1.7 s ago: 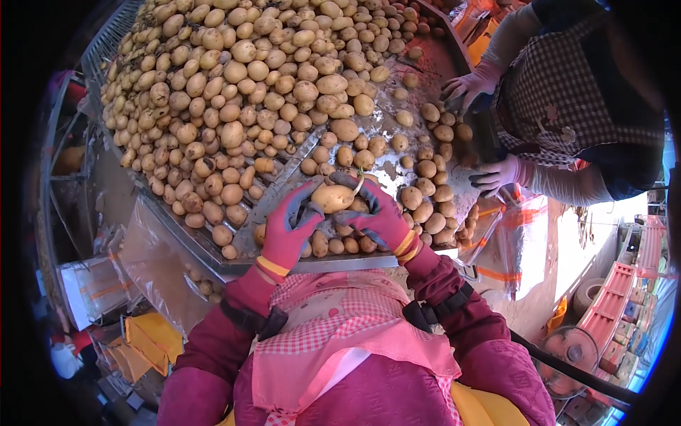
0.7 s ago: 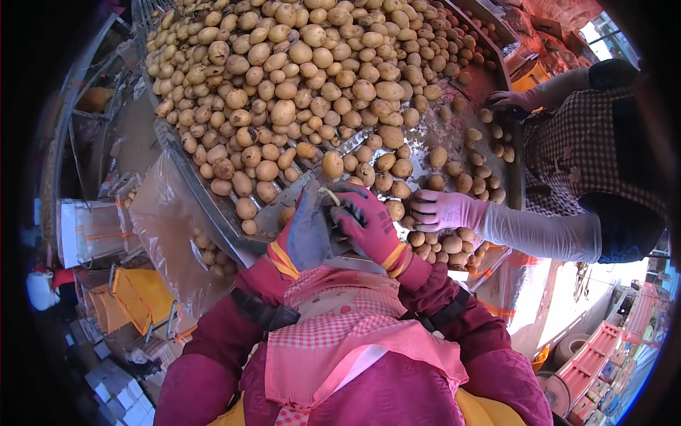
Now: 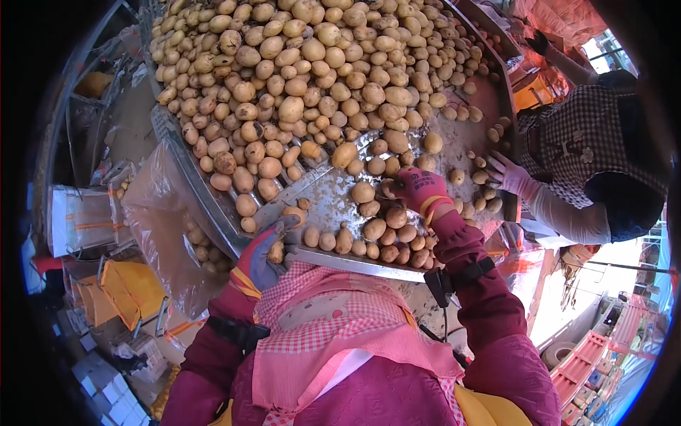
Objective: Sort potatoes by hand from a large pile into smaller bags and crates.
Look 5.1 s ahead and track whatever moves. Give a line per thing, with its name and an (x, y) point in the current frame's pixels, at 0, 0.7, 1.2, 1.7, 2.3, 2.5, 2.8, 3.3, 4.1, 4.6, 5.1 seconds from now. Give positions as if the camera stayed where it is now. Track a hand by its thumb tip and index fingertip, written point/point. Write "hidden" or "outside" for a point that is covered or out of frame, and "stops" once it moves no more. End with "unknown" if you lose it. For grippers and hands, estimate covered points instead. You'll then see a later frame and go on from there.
oblong yellow potato: (344, 155) (309, 181) (194, 262) hidden hidden hidden hidden hidden hidden hidden hidden
small round blemished potato: (277, 252) (304, 229) (232, 272) (165, 292) hidden hidden hidden hidden hidden hidden hidden
left hand: (276, 225)/(293, 221) (292, 203)/(316, 203) (211, 260)/(225, 249) (145, 284)/(153, 274) (159, 186)/(159, 174) (275, 202)/(258, 169) (342, 227)/(353, 199) (238, 114)/(226, 87) (282, 59)/(269, 36) (336, 152)/(339, 118) (333, 216)/(346, 189)
right hand: (388, 187)/(392, 176) (327, 174)/(310, 175) (331, 181)/(315, 186) (340, 193)/(328, 194) (373, 228)/(362, 221) (374, 231)/(369, 210) (375, 218)/(375, 191) (391, 114)/(403, 81) (306, 4)/outside (394, 92)/(404, 72) (355, 260)/(357, 224)

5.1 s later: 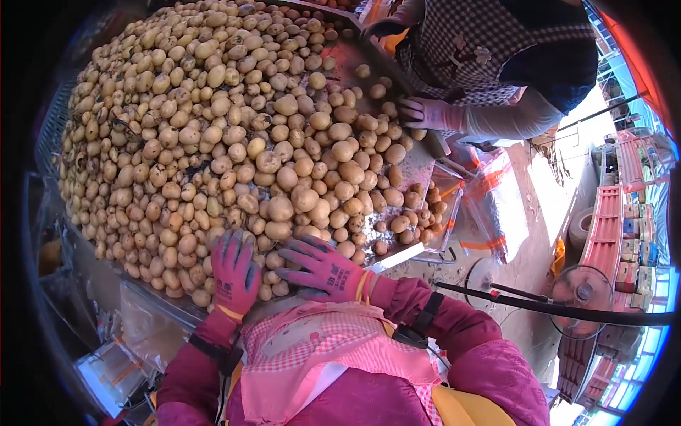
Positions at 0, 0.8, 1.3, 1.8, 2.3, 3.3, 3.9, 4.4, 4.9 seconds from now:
left hand: (263, 267)/(258, 240) (289, 279)/(290, 253) (213, 187)/(201, 156) (294, 278)/(276, 249) (240, 292)/(214, 272) (242, 295)/(222, 276) (240, 295)/(223, 277) (240, 293)/(223, 275) (239, 285)/(219, 265)
right hand: (305, 292)/(283, 264) (226, 148)/(256, 117) (274, 267)/(255, 239) (352, 262)/(350, 230) (293, 156)/(286, 122) (277, 114)/(283, 99) (308, 197)/(301, 176) (290, 156)/(277, 168) (245, 220)/(238, 193)

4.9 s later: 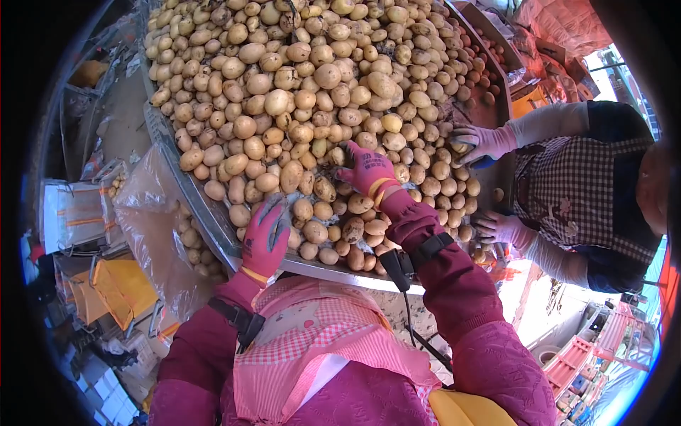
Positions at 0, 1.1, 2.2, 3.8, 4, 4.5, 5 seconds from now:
handful of blemished potatoes: hidden (283, 264) (231, 277) hidden hidden hidden hidden
left hand: (295, 230)/(287, 200) (258, 233)/(286, 232) (210, 248)/(240, 244) (308, 241)/(329, 212) (361, 240)/(384, 221) (332, 190)/(338, 160) (271, 229)/(268, 203)
right hand: (335, 177)/(342, 150) (342, 179)/(344, 173) (269, 225)/(269, 194) (382, 225)/(404, 200) (387, 285)/(399, 262) (397, 307)/(405, 286) (409, 224)/(421, 202)

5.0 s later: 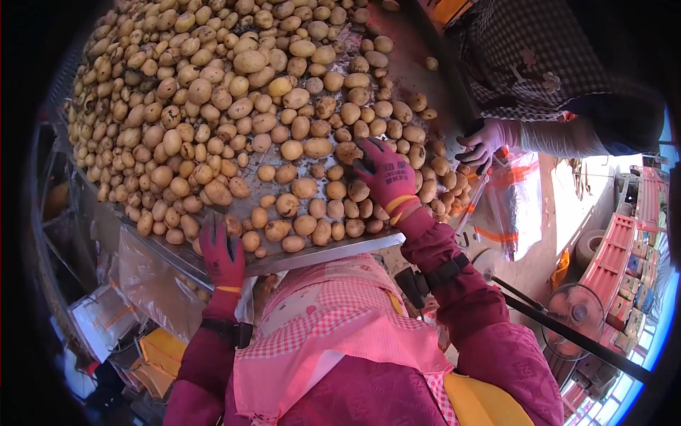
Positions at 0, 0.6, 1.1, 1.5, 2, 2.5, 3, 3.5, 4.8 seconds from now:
pair of large potatoes: hidden hidden (298, 206) (180, 279) hidden hidden hidden hidden hidden
large oval pale potato: (250, 62) (250, 62) (250, 62) (250, 62) (250, 62) (250, 62) (250, 62) (239, 89) hidden
left hand: (237, 243)/(222, 223) (237, 243)/(223, 222) (243, 239)/(228, 219) (243, 238)/(226, 218) (263, 240)/(255, 216) (285, 225)/(282, 203) (232, 247)/(217, 229) (232, 246)/(219, 228) (235, 247)/(224, 231)
right hand: (360, 173)/(361, 145) (392, 199)/(381, 178) (307, 167)/(272, 188) (174, 267)/(168, 265) (300, 232)/(284, 206) (242, 154)/(228, 123) (204, 123)/(194, 109) (239, 104)/(240, 85) (258, 65)/(250, 56)

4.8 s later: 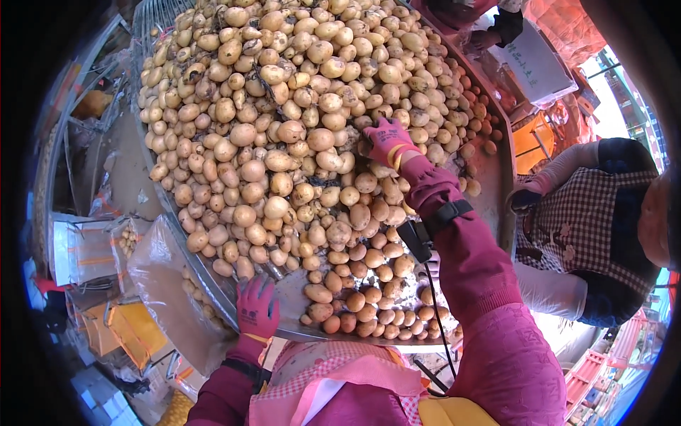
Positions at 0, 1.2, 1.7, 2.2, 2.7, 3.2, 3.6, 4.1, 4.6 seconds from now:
round tan potato: hidden hidden hidden hidden (424, 248) (404, 230) (314, 299) hidden hidden
left hand: (277, 302)/(272, 284) (278, 298)/(270, 279) (278, 297)/(273, 279) (275, 299)/(271, 282) (271, 296)/(267, 280) (274, 296)/(270, 279) (275, 294)/(273, 277) (270, 295)/(269, 278) (303, 325)/(319, 318)
right hand: (370, 153)/(365, 137) (306, 247)/(308, 215) (354, 202)/(360, 182) (365, 249)/(365, 232) (430, 263)/(452, 244) (421, 228)/(400, 219) (360, 295)/(343, 285) (397, 264)/(394, 243) (338, 298)/(337, 266)

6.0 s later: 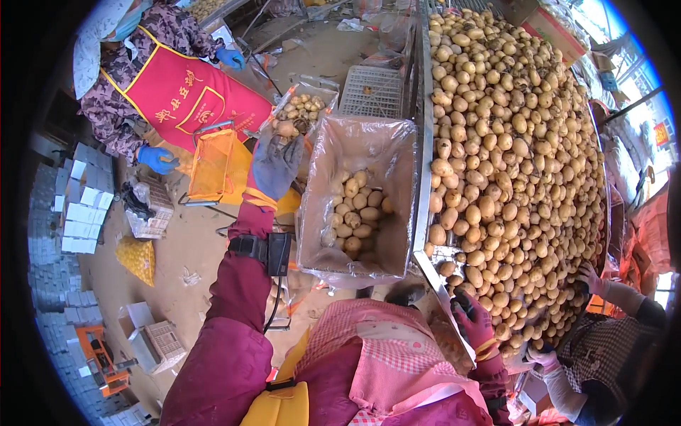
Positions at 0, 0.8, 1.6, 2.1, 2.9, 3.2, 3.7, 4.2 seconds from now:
scarred oblong potato: hidden hidden hidden hidden (470, 295) (470, 295) (473, 295) (428, 287)
left hand: (273, 139)/(293, 131) (453, 260)/(462, 248) (500, 296)/(521, 288) (451, 300)/(469, 293) (435, 277)/(448, 267) (447, 292)/(461, 281) (486, 284)/(489, 288) (441, 275)/(446, 267)
right hand: (454, 311)/(460, 293) (509, 293)/(525, 290) (463, 370)/(478, 363) (503, 345)/(517, 338) (537, 310)/(539, 305) (512, 295)/(524, 294) (513, 283)/(510, 277) (519, 218)/(524, 197)

